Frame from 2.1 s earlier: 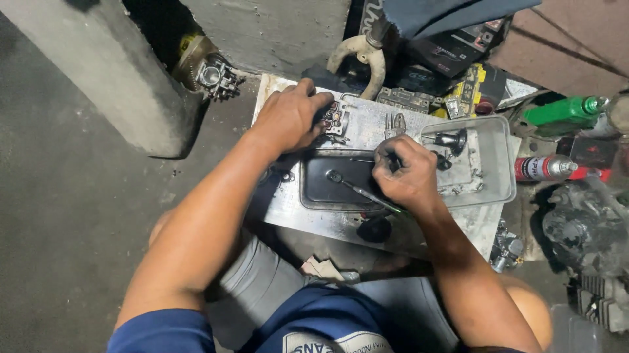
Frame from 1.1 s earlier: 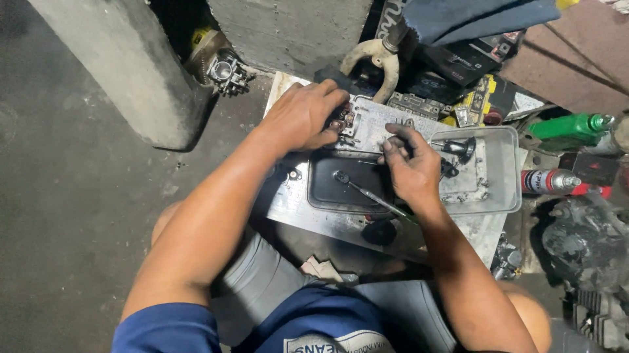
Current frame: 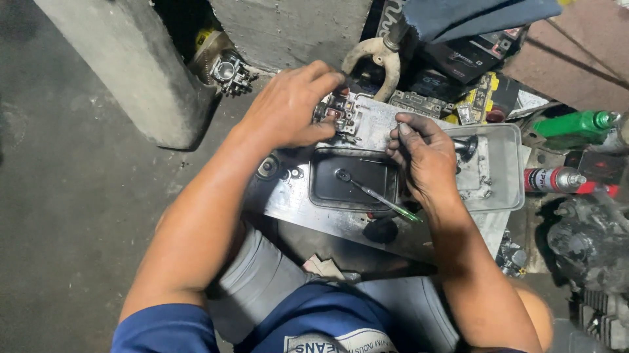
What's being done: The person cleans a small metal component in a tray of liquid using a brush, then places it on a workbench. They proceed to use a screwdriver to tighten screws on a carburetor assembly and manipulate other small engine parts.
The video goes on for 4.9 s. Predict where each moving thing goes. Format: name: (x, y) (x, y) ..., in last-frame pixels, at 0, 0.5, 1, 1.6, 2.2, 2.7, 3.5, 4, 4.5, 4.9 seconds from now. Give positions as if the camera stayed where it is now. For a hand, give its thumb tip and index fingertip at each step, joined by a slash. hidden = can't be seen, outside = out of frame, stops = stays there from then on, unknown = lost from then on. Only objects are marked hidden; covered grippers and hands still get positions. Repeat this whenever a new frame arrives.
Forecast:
reddish-brown carburetor float: (335, 105) (326, 103) (323, 104) (314, 105) (319, 116) (349, 132) (353, 140) (352, 140) (351, 138) (349, 134)
left hand: (327, 119)/(338, 76) (318, 118)/(327, 74) (312, 121)/(320, 85) (303, 124)/(315, 90) (307, 132)/(316, 99) (335, 146)/(353, 114) (342, 150)/(362, 116) (345, 149)/(358, 117) (345, 150)/(356, 117) (341, 149)/(353, 114)
right hand: (404, 129)/(401, 119) (406, 126)/(403, 117) (409, 122)/(409, 115) (410, 125)/(415, 119) (397, 123)/(406, 120) (379, 132)/(383, 123) (369, 138)/(374, 128) (369, 135)/(372, 126) (368, 138)/(368, 132) (368, 136)/(365, 128)

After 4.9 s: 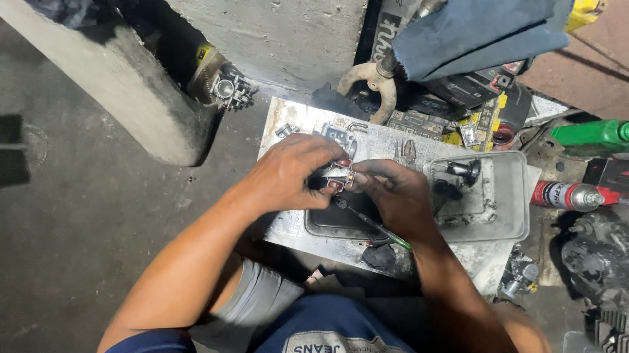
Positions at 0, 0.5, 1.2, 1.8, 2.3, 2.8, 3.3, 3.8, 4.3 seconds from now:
reddish-brown carburetor float: (338, 176) (336, 169) (331, 161) (334, 148) stops
left hand: (330, 191)/(341, 157) (329, 184)/(337, 153) (326, 175)/(333, 144) (329, 163)/(334, 133) (328, 163)/(334, 135) (326, 158)/(330, 130) (327, 162)/(334, 135) stops
right hand: (359, 176)/(355, 168) (345, 188)/(349, 160) (355, 185)/(364, 145) (357, 180)/(361, 153) (353, 185)/(355, 160) (352, 188)/(352, 163) (351, 191)/(350, 167) (352, 191)/(349, 166) (347, 189)/(344, 156)

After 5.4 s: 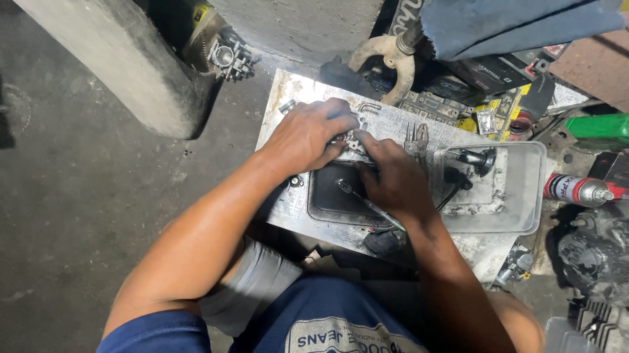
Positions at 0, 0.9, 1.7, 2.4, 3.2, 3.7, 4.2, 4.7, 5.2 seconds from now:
black and red screwdriver handle: hidden hidden hidden hidden hidden hidden hidden (416, 245) (446, 260)
left hand: (341, 145)/(348, 130) (347, 140)/(348, 127) (348, 142)/(352, 131) (339, 137)/(351, 124) (336, 135)/(350, 115) (337, 137)/(348, 114) (337, 138)/(351, 116) (338, 139)/(351, 115) (338, 137)/(346, 119)
right hand: (359, 168)/(357, 132) (359, 167)/(358, 134) (366, 163)/(371, 135) (462, 158)/(475, 134) (444, 242)/(448, 243) (413, 250)/(417, 231) (416, 244)/(426, 236) (426, 271)/(437, 251) (471, 295)/(481, 260)

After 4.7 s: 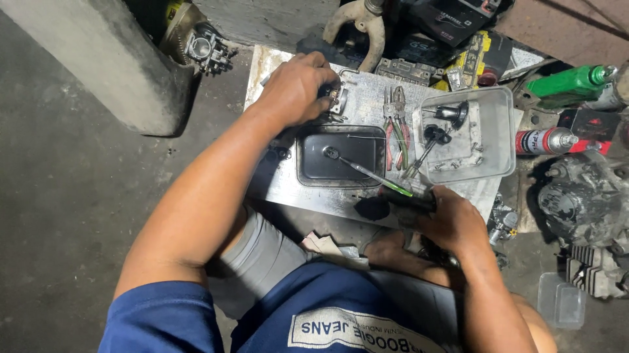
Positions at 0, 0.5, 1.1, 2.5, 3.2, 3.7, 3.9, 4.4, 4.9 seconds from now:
reddish-brown carburetor float: (330, 94) hidden hidden hidden (321, 83) stops
black and red screwdriver handle: (409, 201) (439, 208) (544, 70) (412, 29) (318, 12) (284, 7) (300, 17) (307, 22) (309, 19)
steel screwdriver shaft: hidden hidden (470, 136) (346, 88) (362, 77) (423, 49) (412, 47) (415, 45) (410, 49)
left hand: (324, 103)/(333, 79) (323, 101)/(328, 83) (321, 98)/(328, 82) (328, 104)/(336, 83) (323, 36)/(320, 15) (279, 12)/outside (293, 18)/(278, 9) (299, 25)/(289, 20) (304, 36)/outside
right hand: (421, 223)/(429, 204) (466, 235)/(470, 202) (501, 127)/(497, 95) (371, 64)/(381, 42) (361, 88)/(354, 52) (423, 52)/(433, 38) (416, 52)/(432, 38) (421, 47)/(437, 38) (416, 56)/(433, 47)

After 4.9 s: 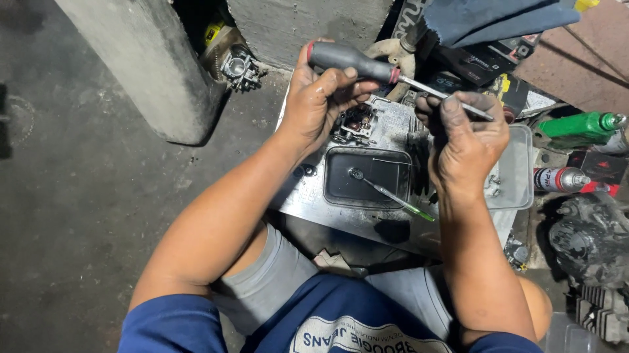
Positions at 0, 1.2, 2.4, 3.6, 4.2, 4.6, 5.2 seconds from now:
black and red screwdriver handle: (353, 62) (435, 77) (422, 96) (413, 102) (400, 113) (404, 104) (396, 111)
steel screwdriver shaft: (444, 97) hidden (373, 122) (370, 125) (367, 127) stops
left hand: (347, 76)/(333, 40) (382, 124)/(395, 91) (351, 132)/(357, 107) (352, 135)/(359, 108) (355, 134)/(363, 112) (349, 132)/(361, 113) (352, 132)/(358, 119)
right hand: (450, 104)/(465, 98) (401, 126)/(404, 89) (389, 113)/(401, 100) (386, 122)/(394, 111) (378, 132)/(382, 114) (380, 125)/(434, 79) (380, 126)/(411, 94)

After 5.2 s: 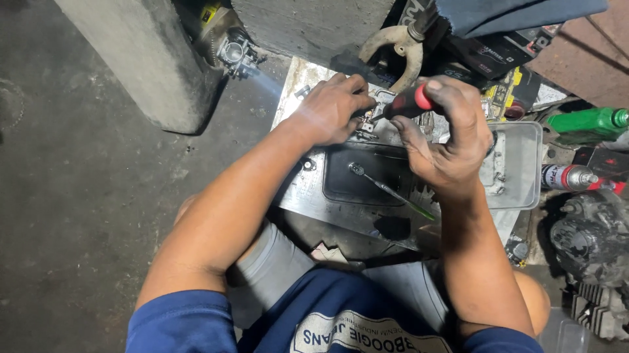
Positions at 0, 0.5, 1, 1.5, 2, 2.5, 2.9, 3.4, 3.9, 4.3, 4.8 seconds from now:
left hand: (359, 121)/(366, 107) (356, 119)/(369, 103) (359, 120)/(367, 105) (349, 120)/(369, 100) (352, 127)/(371, 97) (353, 120)/(364, 105) (352, 117)/(366, 103) (354, 117)/(367, 102) (353, 119)/(369, 100) (352, 119)/(372, 89) (352, 118)/(371, 101)
right hand: (393, 117)/(431, 83) (403, 115)/(426, 82) (410, 116)/(417, 84) (416, 124)/(420, 81) (397, 122)/(418, 78) (399, 116)/(415, 79) (409, 116)/(422, 76) (412, 107)/(430, 65) (404, 114)/(420, 69) (406, 110)/(421, 70) (408, 108)/(421, 66)

